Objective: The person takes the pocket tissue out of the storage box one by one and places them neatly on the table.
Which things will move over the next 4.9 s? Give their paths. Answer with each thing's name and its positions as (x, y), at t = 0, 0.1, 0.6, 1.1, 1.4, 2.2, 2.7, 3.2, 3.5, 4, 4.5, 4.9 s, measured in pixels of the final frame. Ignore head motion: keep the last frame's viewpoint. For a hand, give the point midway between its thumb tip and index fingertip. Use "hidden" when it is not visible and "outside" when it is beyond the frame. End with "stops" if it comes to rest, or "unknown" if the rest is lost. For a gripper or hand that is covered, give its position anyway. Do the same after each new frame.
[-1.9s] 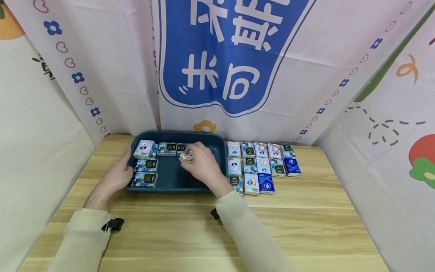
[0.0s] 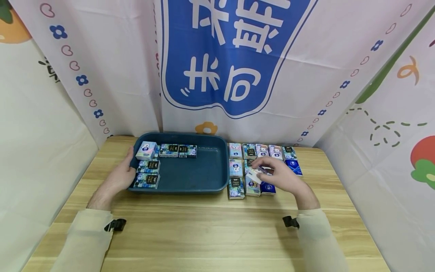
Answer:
white patterned tissue pack: (256, 175) (261, 178) (277, 184) (284, 190) (285, 192) (284, 190) (281, 186) stops
right hand: (249, 172) (253, 174) (270, 182) (277, 188) (277, 190) (276, 196) (271, 186) (243, 170) (224, 166) (199, 162) (173, 165) (159, 171)

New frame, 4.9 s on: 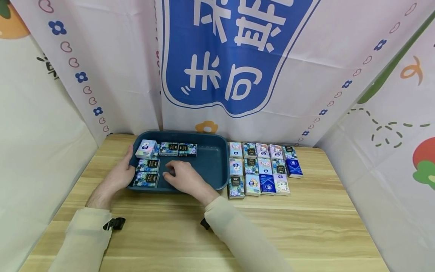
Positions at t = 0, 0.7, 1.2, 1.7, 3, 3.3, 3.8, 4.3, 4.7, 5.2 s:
blue floral tissue pack with black label: (146, 179) (145, 179) (144, 180) (144, 180) (186, 164) (200, 160) (231, 157) (258, 158) (276, 163) (290, 173)
right hand: (159, 170) (149, 175) (145, 175) (146, 177) (188, 162) (204, 159) (234, 157) (261, 159) (277, 165) (292, 173)

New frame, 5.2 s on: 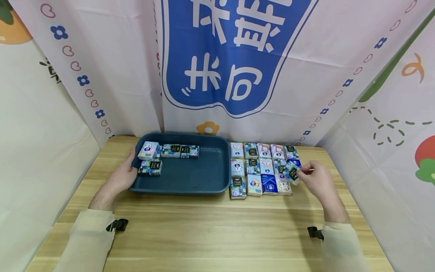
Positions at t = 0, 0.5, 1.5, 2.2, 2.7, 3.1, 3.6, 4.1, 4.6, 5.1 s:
blue floral tissue pack with black label: (292, 173) (301, 184) stops
right hand: (294, 173) (303, 182) (299, 183) (267, 162) (231, 157) (208, 155) (192, 152) (186, 152) (180, 154) (184, 158)

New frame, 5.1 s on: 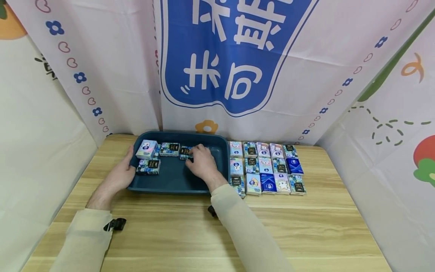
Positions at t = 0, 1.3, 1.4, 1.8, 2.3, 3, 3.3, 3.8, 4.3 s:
blue floral tissue pack with black label: (188, 153) (187, 160) (189, 159) (203, 154) (229, 145) (267, 141) (282, 142) (296, 142) (301, 145)
right hand: (182, 157) (180, 162) (182, 160) (195, 154) (221, 145) (261, 140) (276, 140) (290, 141) (297, 146)

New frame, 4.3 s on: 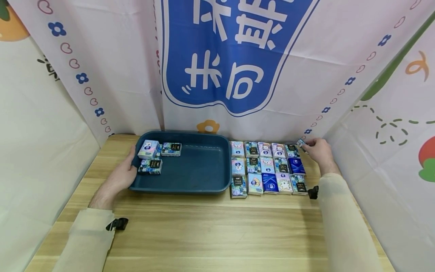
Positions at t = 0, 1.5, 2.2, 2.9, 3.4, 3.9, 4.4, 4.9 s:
right hand: (299, 145) (297, 144) (273, 137) (236, 138) (207, 142) (179, 151) (158, 159) (148, 164)

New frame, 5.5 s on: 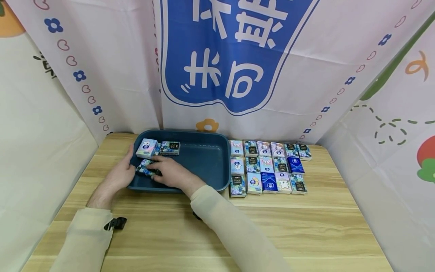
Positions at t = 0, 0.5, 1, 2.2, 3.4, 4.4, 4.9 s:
blue floral tissue pack with black label: (148, 168) (150, 171) (153, 172) (215, 144) (275, 139) (308, 146) (312, 157)
right hand: (145, 171) (148, 175) (150, 173) (209, 147) (270, 140) (302, 146) (307, 157)

